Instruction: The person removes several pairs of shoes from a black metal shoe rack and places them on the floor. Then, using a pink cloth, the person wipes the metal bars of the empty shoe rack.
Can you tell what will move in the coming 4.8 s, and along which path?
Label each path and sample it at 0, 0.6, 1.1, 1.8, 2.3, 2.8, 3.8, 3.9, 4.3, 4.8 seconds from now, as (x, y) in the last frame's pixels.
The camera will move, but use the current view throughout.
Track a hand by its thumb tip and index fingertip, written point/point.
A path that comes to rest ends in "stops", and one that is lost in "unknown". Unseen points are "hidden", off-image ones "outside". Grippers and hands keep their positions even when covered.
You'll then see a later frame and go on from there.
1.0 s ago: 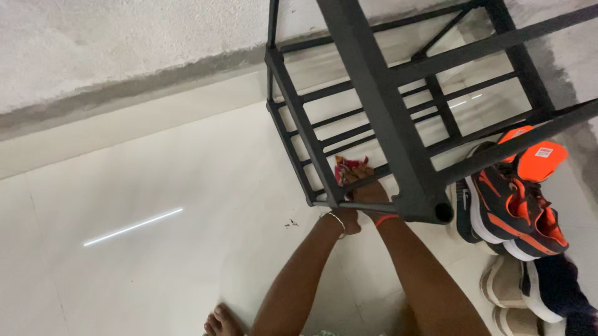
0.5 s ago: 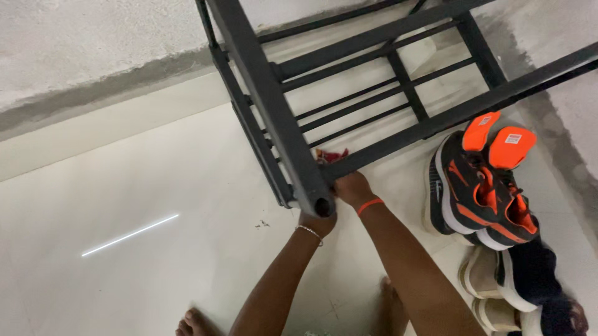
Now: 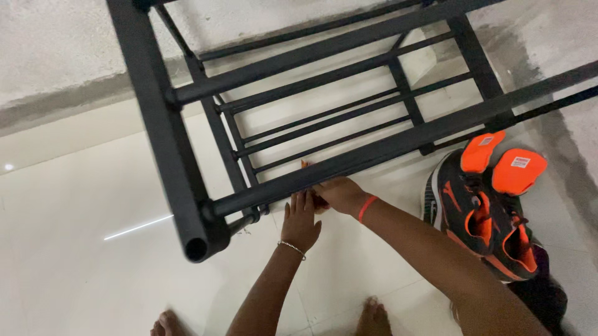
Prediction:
pink cloth: (316, 194) (369, 163) (360, 158) (415, 121) (385, 145) (378, 158) (359, 165) (339, 173) (333, 184) (356, 172)
left hand: (320, 223)/(306, 190) (337, 215)/(330, 183) (359, 200)/(355, 165) (358, 202)/(358, 172) (353, 203)/(352, 172) (333, 206)/(328, 175) (320, 214)/(314, 182) (317, 215)/(308, 183) (311, 215)/(298, 187) (310, 214)/(296, 186)
right hand: (314, 185)/(315, 190) (374, 167)/(371, 157) (363, 174)/(356, 159) (391, 137)/(420, 115) (388, 151)/(387, 143) (375, 162)/(373, 155) (367, 173)/(361, 161) (345, 182)/(337, 172) (344, 180)/(335, 173) (365, 175)/(364, 167)

